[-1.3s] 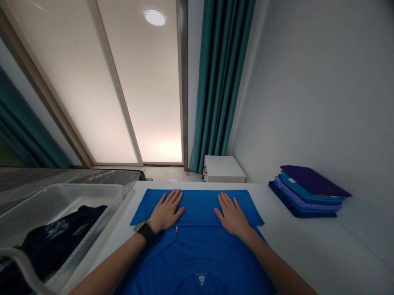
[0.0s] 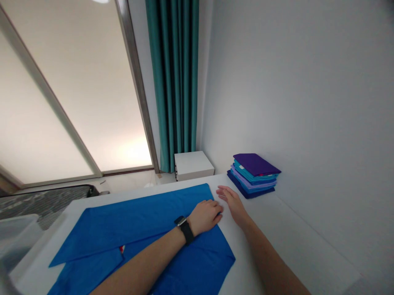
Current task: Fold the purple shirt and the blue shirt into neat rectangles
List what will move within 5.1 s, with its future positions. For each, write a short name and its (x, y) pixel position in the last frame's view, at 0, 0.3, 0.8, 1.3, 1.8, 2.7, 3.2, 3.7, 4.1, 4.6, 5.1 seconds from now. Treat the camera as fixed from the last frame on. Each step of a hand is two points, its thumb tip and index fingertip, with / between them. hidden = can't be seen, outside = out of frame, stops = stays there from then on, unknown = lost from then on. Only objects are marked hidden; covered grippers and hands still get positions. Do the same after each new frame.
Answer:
blue marathon T-shirt: (151, 239) (150, 239) (153, 245) (151, 248) (147, 237) (150, 237) (151, 236) (150, 251) stops
left hand: (222, 217)/(221, 215) (221, 215)/(219, 214) (187, 184)/(189, 185) (195, 194)/(197, 194) (210, 223)/(216, 215) (197, 202)/(199, 193) (192, 201)/(191, 190) (191, 201)/(191, 190) (184, 204)/(184, 192) (134, 213)/(136, 200) (142, 214)/(143, 200)
right hand: (223, 188)/(218, 188) (223, 189)/(218, 188) (221, 191)/(216, 189) (215, 191)/(211, 186) (205, 185)/(202, 183) (206, 182)/(206, 185) (207, 182)/(208, 185) (195, 197)/(195, 186) (194, 198)/(196, 186) (194, 198)/(196, 187) (153, 210)/(157, 195)

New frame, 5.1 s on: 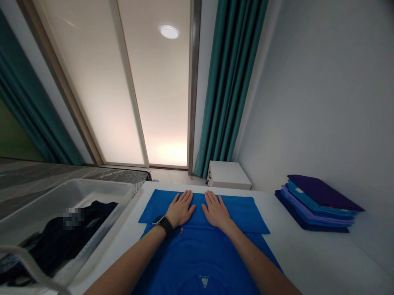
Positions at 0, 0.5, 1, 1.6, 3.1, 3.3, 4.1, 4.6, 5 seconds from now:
left hand: (194, 205)/(195, 194) (169, 199)/(164, 190) (170, 198)/(163, 190) (186, 205)/(185, 192) (213, 205)/(210, 193) (227, 209)/(224, 196) (166, 201)/(163, 192) (167, 198)/(164, 189) (165, 194)/(166, 188)
right hand: (203, 204)/(205, 193) (202, 204)/(205, 193) (203, 205)/(206, 193) (203, 204)/(206, 193) (238, 207)/(243, 197) unknown

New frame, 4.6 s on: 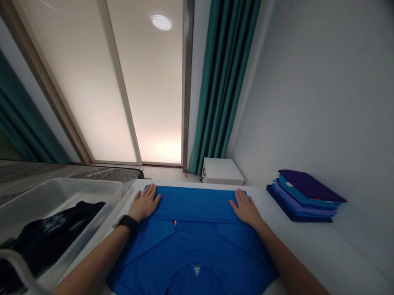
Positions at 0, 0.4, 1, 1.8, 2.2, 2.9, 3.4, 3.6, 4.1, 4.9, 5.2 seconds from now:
blue marathon T-shirt: (196, 232) (196, 232) (197, 228) (197, 228) (197, 228) (198, 221) (198, 219) (198, 218) (198, 228) (198, 238) (197, 239)
left hand: (159, 196)/(156, 187) (157, 192)/(158, 186) (151, 185)/(153, 186) (155, 186)/(154, 187) (152, 185)/(150, 186) (159, 179)/(154, 179) (153, 174)/(151, 175) (150, 174)/(149, 175) (135, 190)/(134, 192) (129, 231)/(132, 232) (125, 234)/(128, 238)
right hand: (231, 201)/(237, 191) (231, 199)/(236, 189) (231, 199)/(235, 189) (243, 191)/(238, 187) (243, 191)/(242, 189) (241, 184)/(240, 182) (248, 184)/(245, 181) (251, 185)/(249, 183) (264, 198)/(259, 196) (264, 234)/(260, 236) (266, 240)/(260, 244)

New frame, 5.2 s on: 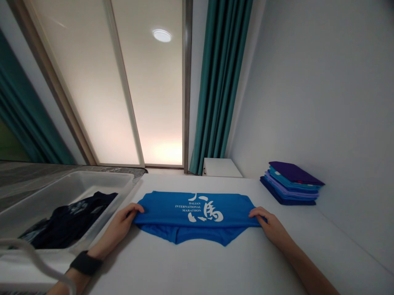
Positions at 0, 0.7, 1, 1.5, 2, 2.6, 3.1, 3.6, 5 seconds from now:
left hand: (140, 209)/(142, 214) (152, 216)/(155, 213) (144, 208)/(152, 207) (147, 220)/(150, 220) (147, 207)/(155, 205) (149, 217)/(153, 213) (187, 207)/(189, 196) unknown
right hand: (254, 215)/(250, 219) (247, 218)/(241, 217) (249, 213)/(241, 214) (250, 223)/(243, 223) (248, 211)/(238, 211) (250, 220)/(239, 217) (214, 204)/(210, 196) (198, 212)/(204, 198) (203, 203)/(203, 194)

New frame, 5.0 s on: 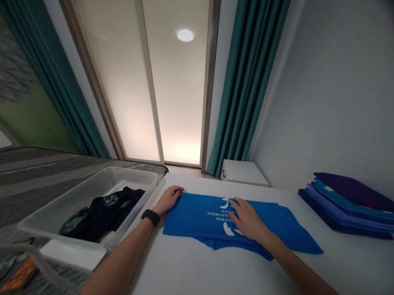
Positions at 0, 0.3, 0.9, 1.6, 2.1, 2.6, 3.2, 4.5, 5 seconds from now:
blue marathon T-shirt: (234, 221) (234, 221) (230, 211) (230, 212) (230, 213) (231, 214) stops
left hand: (180, 190)/(185, 190) (181, 192)/(185, 193) (178, 194)/(179, 197) (178, 194)/(178, 195) (187, 193)/(189, 194) (186, 193)/(188, 194) (194, 197)/(196, 189) (232, 214)/(232, 201) (189, 194)/(192, 193)
right hand: (230, 212)/(229, 201) (199, 199)/(194, 195) (190, 196)/(188, 194) (190, 196)/(187, 194) (191, 195)/(190, 196) (191, 195)/(190, 195) (221, 203)/(217, 194) (251, 214)/(253, 202) (261, 207)/(258, 202)

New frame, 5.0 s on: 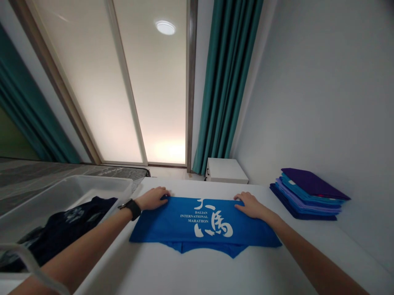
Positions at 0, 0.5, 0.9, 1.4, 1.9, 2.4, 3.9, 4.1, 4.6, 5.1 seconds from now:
blue marathon T-shirt: (204, 221) (206, 222) (206, 178) (203, 199) (202, 199) (199, 208) (199, 208) (197, 218) stops
left hand: (167, 200)/(170, 198) (160, 204)/(162, 204) (164, 171)/(166, 171) (159, 210)/(163, 209) (171, 205)/(172, 203) (199, 197)/(200, 189) (150, 228)/(158, 218) (145, 235)/(153, 230) (146, 240)/(148, 241) (149, 237)/(148, 242)
right hand: (236, 205)/(235, 201) (248, 212)/(246, 213) (248, 177)/(246, 177) (252, 215)/(244, 212) (239, 207)/(239, 210) (201, 195)/(203, 186) (209, 212)/(210, 199) (192, 206)/(192, 196) (160, 207)/(159, 206) (162, 199)/(160, 199)

